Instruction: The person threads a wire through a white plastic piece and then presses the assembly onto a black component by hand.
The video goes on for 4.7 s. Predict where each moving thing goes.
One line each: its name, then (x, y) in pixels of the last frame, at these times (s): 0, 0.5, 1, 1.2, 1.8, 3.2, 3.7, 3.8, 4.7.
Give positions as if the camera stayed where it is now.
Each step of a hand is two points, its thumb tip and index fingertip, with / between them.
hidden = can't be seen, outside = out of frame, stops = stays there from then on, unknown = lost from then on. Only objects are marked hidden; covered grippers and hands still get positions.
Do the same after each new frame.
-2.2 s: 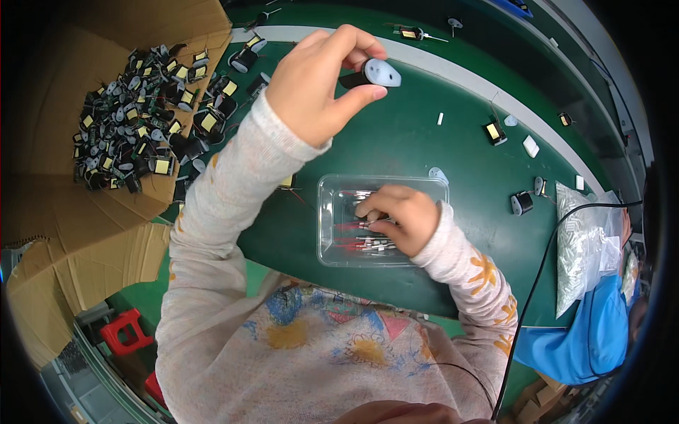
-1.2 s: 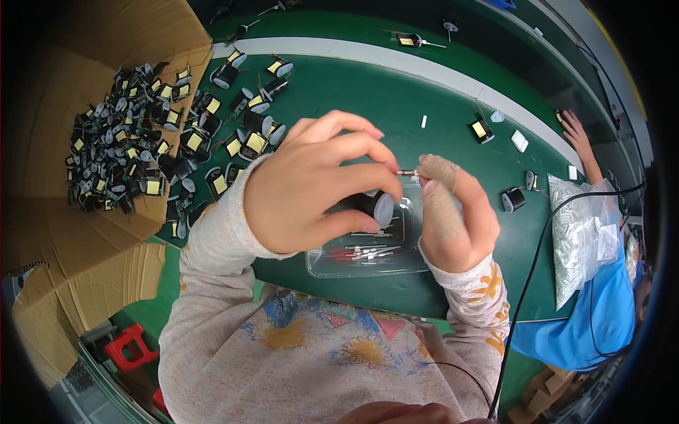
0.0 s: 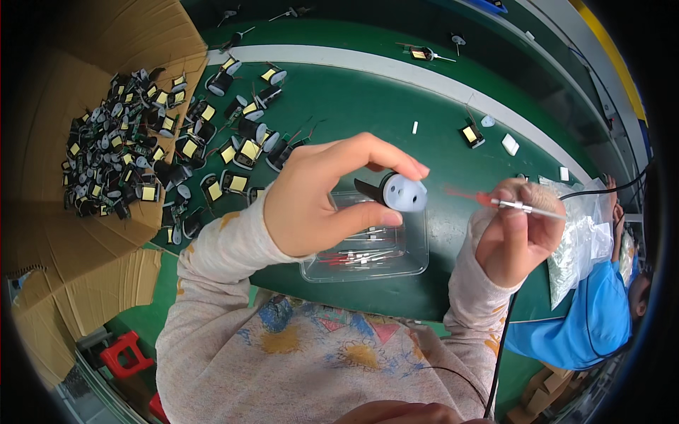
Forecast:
black component with grey cap: (395, 192) (406, 206) (408, 208) (415, 209) (415, 205) (416, 209) (417, 210) (417, 210) (420, 224)
white plastic stem with red wires: (511, 205) (493, 235) (471, 246) (477, 244) (453, 253) (450, 260) (449, 262) (445, 260) (454, 234)
left hand: (395, 229)/(407, 180) (400, 228)/(410, 194) (395, 221)/(409, 189) (396, 219)/(411, 189) (369, 200)/(409, 189) (391, 214)/(409, 189) (395, 216)/(410, 187) (394, 214)/(410, 186) (406, 248)/(402, 199)
right hand: (502, 210)/(521, 191) (470, 240)/(497, 222) (441, 249)/(472, 233) (448, 250)/(480, 233) (442, 249)/(471, 239) (435, 260)/(463, 250) (436, 256)/(463, 251) (433, 255)/(458, 252) (433, 237)/(450, 219)

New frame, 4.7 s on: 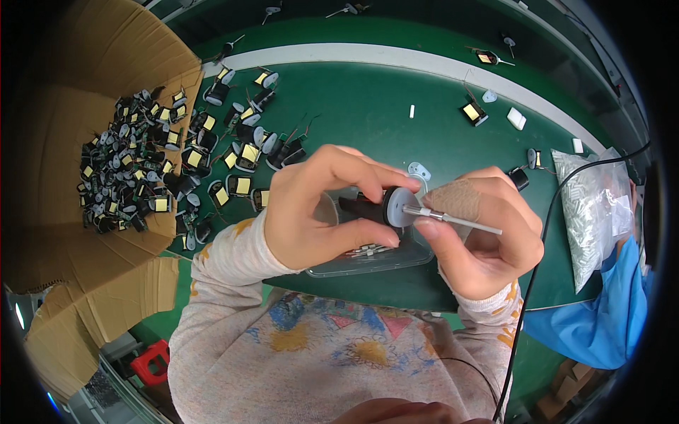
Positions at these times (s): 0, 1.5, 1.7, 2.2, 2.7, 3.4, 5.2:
black component with grey cap: (384, 208) (374, 142) (385, 103) (410, 77) (373, 26) stops
white plastic stem with red wires: (443, 217) (435, 111) (425, 63) (444, 55) hidden hidden (416, 47)
black component with grey cap: (266, 78) (266, 78) (266, 78) (266, 78) hidden hidden (376, 213)
left hand: (395, 237)/(381, 184) (387, 143)/(374, 129) (378, 101)/(376, 102) (403, 65)/(402, 69) (270, 10)/(240, 17) (279, 79)/(280, 74) (381, 248)/(399, 203)
right hand: (422, 223)/(435, 201) (411, 124)/(419, 124) (412, 130)/(432, 83) (417, 114)/(447, 62) (392, 240)/(383, 207) (391, 229)/(379, 201) (465, 194)/(483, 157)

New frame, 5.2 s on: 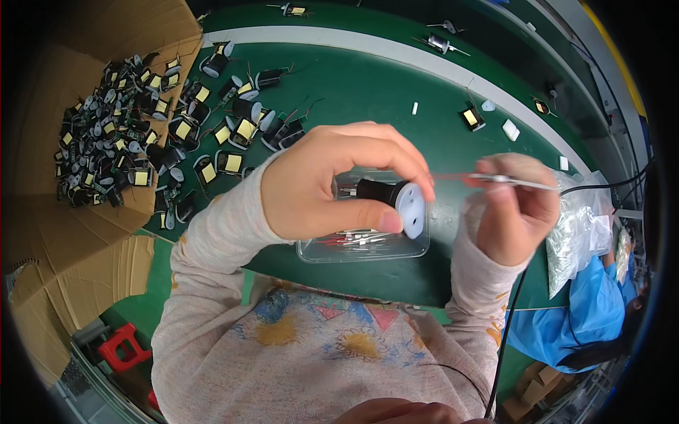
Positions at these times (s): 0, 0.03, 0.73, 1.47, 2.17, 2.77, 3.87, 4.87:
black component with grey cap: (393, 201) (395, 197) (427, 199) (426, 199) (433, 207) (437, 207) (410, 150) (403, 37)
white plastic stem with red wires: (496, 178) (514, 178) (517, 230) (486, 259) (464, 242) (464, 241) (455, 155) (427, 44)
left hand: (400, 237)/(419, 193) (404, 232)/(422, 187) (409, 222)/(422, 180) (406, 217)/(413, 179) (407, 225)/(410, 184) (412, 239)/(399, 189) (410, 161)/(404, 134) (268, 88)/(265, 64)
right hand: (482, 193)/(501, 161) (503, 185)/(520, 161) (502, 240)/(509, 211) (465, 258)/(487, 238) (443, 239)/(467, 221) (448, 235)/(472, 226) (443, 165)/(447, 145) (380, 204)/(366, 179)

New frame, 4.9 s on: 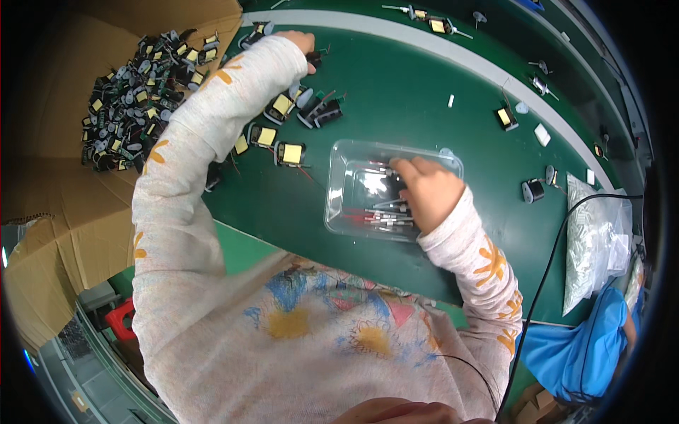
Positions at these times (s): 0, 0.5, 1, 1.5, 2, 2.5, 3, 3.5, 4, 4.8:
black component with grey cap: (313, 58) (375, 54) (393, 81) (407, 171) (432, 196) (437, 209) (446, 168) (448, 175) (446, 172) (450, 184)
white plastic stem with red wires: hidden (372, 169) (414, 163) (466, 148) (500, 169) (498, 177) (556, 215) (529, 217) (507, 228) (486, 220)
left hand: (307, 71)/(305, 48) (385, 75)/(392, 38) (397, 120)/(414, 43) (396, 203)/(425, 167) (413, 241)/(443, 189) (417, 250)/(448, 201) (441, 197)/(457, 147) (440, 191)/(458, 152) (432, 180)/(452, 152) (431, 184)/(450, 164)
right hand: (410, 193)/(399, 166) (396, 183)/(395, 173) (435, 172)/(438, 160) (474, 165)/(478, 130) (474, 187)/(492, 162) (474, 189)/(493, 167) (542, 224)/(568, 206) (504, 221)/(534, 207) (484, 222)/(519, 210) (465, 216)/(495, 205)

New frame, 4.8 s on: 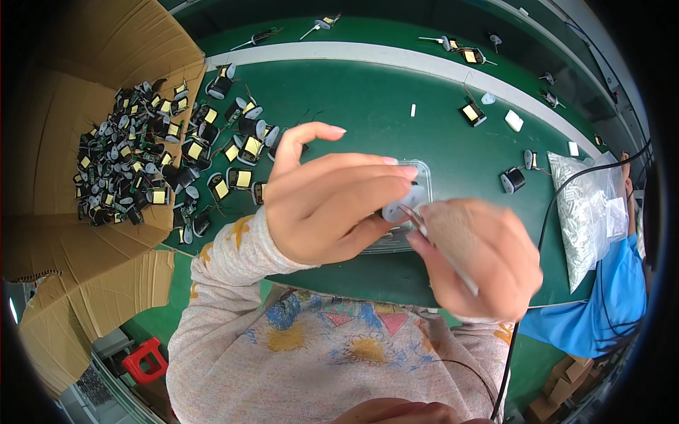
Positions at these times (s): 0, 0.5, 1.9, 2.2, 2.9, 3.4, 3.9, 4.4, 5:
black component with grey cap: (401, 204) (395, 199) (390, 49) (363, 59) stops
white plastic stem with red wires: (433, 237) (443, 218) (419, 46) (385, 56) stops
black component with grey cap: (284, 150) (284, 150) (284, 150) (284, 150) (275, 150) (248, 133) (296, 109) (328, 120) (344, 175)
white plastic stem with red wires: hidden hidden hidden hidden hidden hidden (375, 206) (402, 188) (421, 162)
left hand: (388, 205)/(398, 185) (400, 229)/(386, 189) (401, 45)/(397, 40) (368, 44)/(367, 23) (293, 149)/(304, 118) (274, 96)/(286, 81) (316, 88)/(331, 66) (376, 150)/(382, 91) (369, 219)/(385, 181)
right hand: (423, 231)/(443, 219) (435, 222)/(454, 200) (468, 92)/(486, 61) (389, 205)/(382, 193) (379, 98)/(374, 81) (390, 172)/(384, 165) (384, 206)/(375, 195) (411, 190)/(395, 114) (420, 168)/(420, 135)

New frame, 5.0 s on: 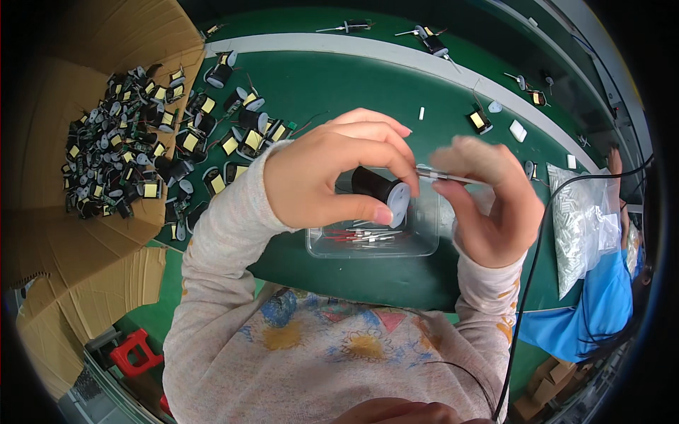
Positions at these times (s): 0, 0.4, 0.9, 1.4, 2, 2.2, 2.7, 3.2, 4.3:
black component with grey cap: (382, 194) (395, 214) (417, 180) (425, 185) (426, 183) (426, 183) (429, 205) (428, 207) (363, 30)
white plastic stem with red wires: (443, 176) (482, 180) (507, 218) (488, 229) (471, 238) (470, 236) (468, 225) (444, 211) (388, 25)
left hand: (386, 231)/(403, 191) (394, 251)/(420, 201) (409, 204)/(418, 154) (407, 203)/(416, 164) (408, 200)/(413, 163) (407, 198)/(413, 162) (413, 223)/(406, 182) (407, 216)/(400, 194) (373, 21)/(361, 10)
right hand: (440, 181)/(448, 151) (466, 188)/(484, 167) (492, 222)/(523, 203) (473, 227)/(503, 216) (456, 242)/(480, 225) (453, 241)/(481, 222) (443, 225)/(466, 207) (449, 248)/(453, 200) (432, 155)/(436, 122)

